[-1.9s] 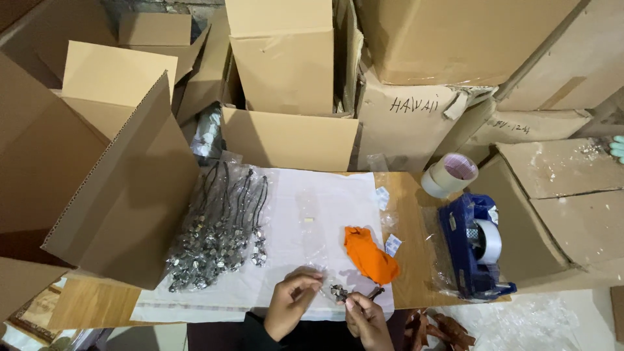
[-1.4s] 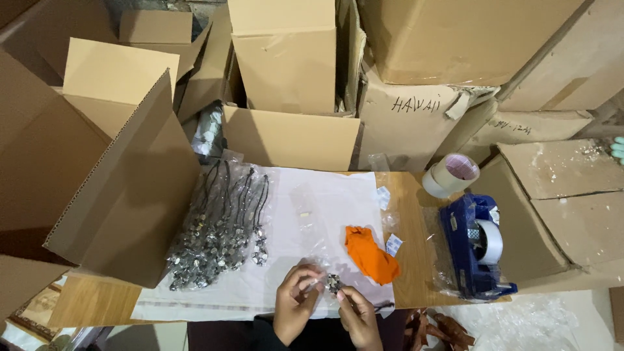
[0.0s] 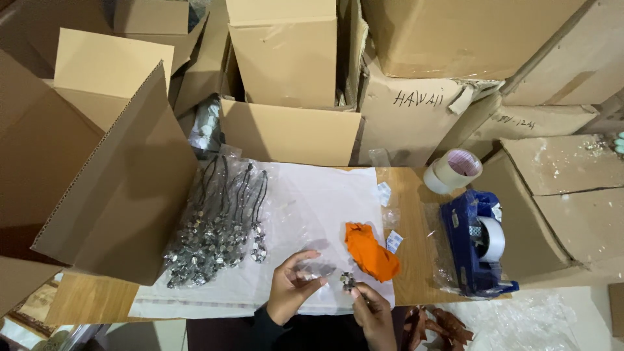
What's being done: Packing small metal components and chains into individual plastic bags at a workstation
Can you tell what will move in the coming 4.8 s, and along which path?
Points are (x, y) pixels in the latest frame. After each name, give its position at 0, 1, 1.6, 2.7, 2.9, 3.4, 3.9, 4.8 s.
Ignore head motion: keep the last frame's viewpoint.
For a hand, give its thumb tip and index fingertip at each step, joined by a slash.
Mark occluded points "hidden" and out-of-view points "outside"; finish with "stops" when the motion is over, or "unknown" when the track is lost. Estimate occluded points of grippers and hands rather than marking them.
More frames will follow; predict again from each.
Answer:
black cord necklace with metal pendant: (349, 283) (347, 298) (348, 303) (346, 296) (342, 296) (343, 293) (344, 283) (338, 278)
clear plastic bag: (304, 249) (310, 254) (312, 256) (312, 254) (312, 254) (320, 261) (327, 267) (326, 264)
left hand: (326, 279)/(319, 255) (331, 278)/(322, 257) (331, 278)/(322, 259) (329, 270)/(322, 260) (328, 270)/(321, 260) (332, 276)/(323, 259) (338, 285)/(324, 260) (338, 286)/(332, 265)
right hand: (354, 291)/(344, 293) (351, 306)/(343, 306) (353, 311)/(351, 317) (353, 304)/(350, 308) (349, 305)/(346, 309) (346, 299)/(342, 300) (347, 289)/(353, 292) (344, 284)/(340, 275)

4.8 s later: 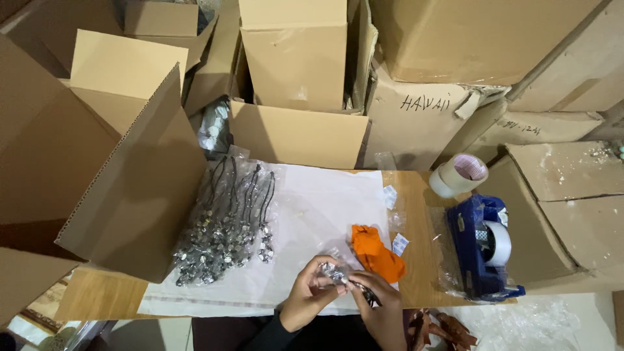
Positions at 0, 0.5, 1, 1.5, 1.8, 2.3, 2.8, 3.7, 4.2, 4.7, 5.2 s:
black cord necklace with metal pendant: (345, 280) (356, 275) (362, 276) (364, 233) (380, 228) (356, 219) (374, 205) (373, 197) (371, 200) (369, 194) (367, 193)
clear plastic bag: (333, 265) (338, 270) (347, 279) (351, 241) (348, 231) (339, 250) (354, 222) (362, 209) (361, 211) (355, 208) (356, 207)
left hand: (346, 288)/(339, 267) (346, 300)/(343, 258) (354, 282)/(359, 272) (356, 241)/(352, 234) (356, 225)/(357, 220) (335, 224)/(344, 190) (351, 228)/(360, 232) (369, 213)/(376, 198) (372, 211)/(374, 204) (354, 200)/(370, 196) (361, 200)/(370, 204)
right hand: (351, 285)/(348, 277) (361, 284)/(358, 272) (367, 279)/(368, 275) (363, 237)/(369, 231) (356, 222)/(352, 219) (357, 233)/(350, 224) (390, 204)/(380, 203) (384, 198)/(385, 195) (379, 193)/(381, 201) (383, 200)/(382, 196) (379, 191)/(368, 182)

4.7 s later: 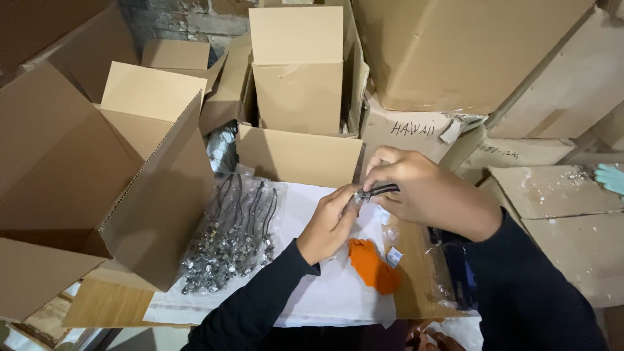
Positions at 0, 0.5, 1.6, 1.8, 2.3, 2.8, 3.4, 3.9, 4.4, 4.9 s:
black cord necklace with metal pendant: (365, 195) (362, 195) (356, 194) (346, 196) (341, 199) (342, 210) (336, 216) (336, 222) (332, 235) (339, 236)
clear plastic bag: (353, 208) (353, 207) (349, 200) (343, 199) (342, 196) (348, 200) (344, 202) (338, 217) (333, 228) (340, 233)
left hand: (352, 202)/(365, 198) (358, 201)/(365, 205) (368, 225)/(358, 179) (359, 222)/(344, 173) (355, 223)/(343, 180) (354, 220)/(350, 191) (345, 204)/(352, 199) (346, 204)/(352, 202) (342, 207)/(353, 202) (339, 217)/(350, 218)
right hand: (377, 199)/(375, 195) (373, 193)/(363, 185) (374, 175)/(371, 172) (371, 184)/(372, 183) (371, 180)/(377, 177) (374, 161)/(373, 161) (372, 158)/(377, 154) (359, 186)/(362, 163) (356, 201)/(346, 196) (363, 206)/(347, 203)

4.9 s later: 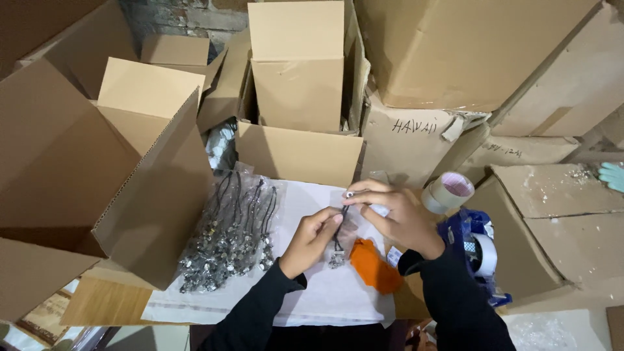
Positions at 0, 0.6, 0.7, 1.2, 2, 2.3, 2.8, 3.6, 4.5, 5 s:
black cord necklace with metal pendant: (337, 237) (313, 237) (312, 237) stops
clear plastic bag: (338, 234) (314, 233) stops
left hand: (338, 218)/(349, 218) (301, 208)/(305, 207) (297, 208)/(301, 206) (298, 210)/(296, 220) (302, 210)/(294, 225) (300, 211)/(299, 218) (298, 211)/(300, 213) (295, 212)/(295, 208) (297, 212)/(298, 211) (299, 211)/(299, 213)
right hand: (362, 207)/(346, 203) (516, 267)/(520, 258) (525, 280)/(530, 276) (492, 277)/(488, 289) (514, 292)/(514, 287) (514, 299)/(514, 289) (508, 301)/(504, 302) (505, 300)/(502, 290) (506, 301)/(501, 293) (502, 300)/(498, 295)

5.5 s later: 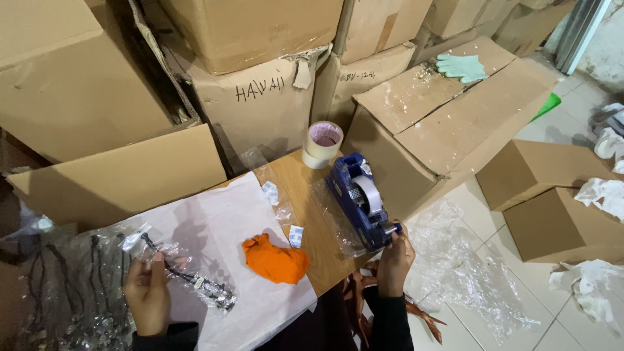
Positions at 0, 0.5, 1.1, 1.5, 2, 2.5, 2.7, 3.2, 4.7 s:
black cord necklace with metal pendant: (191, 279) (190, 279) (191, 278) (193, 280) (200, 281) (192, 289) (194, 291) (197, 291) (179, 283)
clear plastic bag: (186, 272) (186, 272) (186, 271) (188, 273) (199, 277) (190, 283) (191, 285) (193, 286) (175, 277)
small piece of clear tape: hidden hidden (388, 229) (374, 257) (235, 263) (182, 269) (179, 265) (178, 264) hidden
left hand: (157, 256)/(161, 261) (158, 256)/(161, 255) (158, 255)/(166, 261) (160, 255)/(162, 252) (172, 254)/(173, 254) (175, 257)/(179, 250) (176, 258)/(180, 247) (176, 258)/(182, 248) (160, 260)/(151, 252)
right hand: (395, 233)/(390, 236) (394, 233)/(390, 232) (394, 237)/(388, 232) (385, 256)/(375, 259) (244, 278)/(235, 263) (183, 275)/(187, 261) (180, 270)/(188, 265) (181, 265)/(189, 268) (178, 292)/(179, 290)

